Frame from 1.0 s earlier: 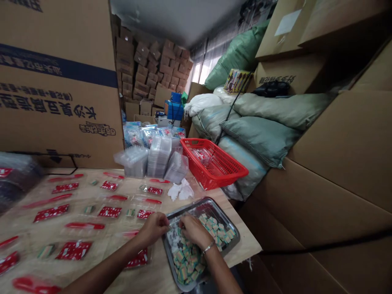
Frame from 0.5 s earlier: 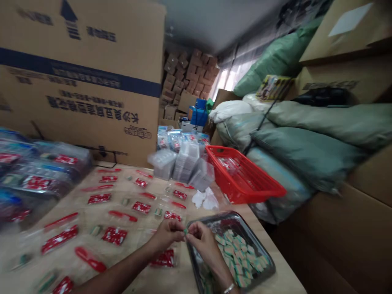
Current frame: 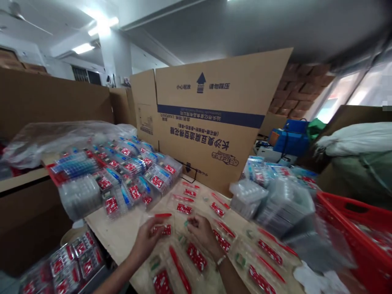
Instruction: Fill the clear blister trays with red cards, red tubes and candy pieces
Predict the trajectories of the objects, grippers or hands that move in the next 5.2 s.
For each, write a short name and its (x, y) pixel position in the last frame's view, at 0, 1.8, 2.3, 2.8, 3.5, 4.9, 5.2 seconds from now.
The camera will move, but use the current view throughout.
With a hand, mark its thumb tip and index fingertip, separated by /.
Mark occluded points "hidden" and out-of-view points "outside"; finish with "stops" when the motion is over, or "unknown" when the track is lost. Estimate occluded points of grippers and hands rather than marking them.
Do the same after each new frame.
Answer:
right hand: (188, 226)/(184, 222) (247, 271)/(243, 271) outside outside outside outside outside

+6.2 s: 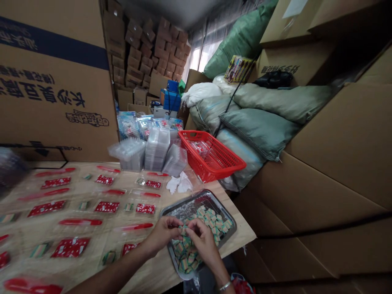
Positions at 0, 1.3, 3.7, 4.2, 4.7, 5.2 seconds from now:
clear blister tray with red card and tube: (31, 287) (31, 287) (31, 287) outside outside outside
clear blister tray with red card and tube: (129, 247) (129, 247) (129, 247) (129, 247) (123, 260) (121, 264)
green and cream candy piece: (184, 229) (130, 227) hidden hidden hidden hidden
left hand: (186, 232)/(183, 227) (129, 227)/(129, 224) outside outside outside outside
right hand: (189, 229)/(189, 231) (136, 222)/(140, 227) unknown

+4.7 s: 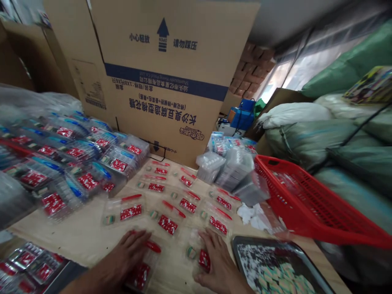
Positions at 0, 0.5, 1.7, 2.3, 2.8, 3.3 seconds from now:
clear blister tray with red card and tube: (140, 270) (136, 261) (132, 219) (130, 227) (177, 244) (179, 252)
clear blister tray with red card and tube: (202, 257) (200, 259) (166, 217) (168, 248) (176, 252) (178, 260)
clear blister tray with red card and tube: (129, 212) (129, 212) (132, 223) (130, 230) (177, 248) (179, 256)
clear blister tray with red card and tube: (167, 222) (167, 222) (166, 221) (167, 252) (175, 255) (177, 263)
left hand: (127, 290)/(151, 254) (133, 263)/(148, 236) (120, 237)/(139, 199) (115, 239)/(139, 204) (157, 260)/(186, 219) (154, 270)/(187, 231)
right hand: (200, 281)/(199, 234) (199, 286)/(199, 231) (164, 234)/(171, 201) (168, 278)/(172, 224) (210, 233)/(214, 215) (210, 235)/(216, 212)

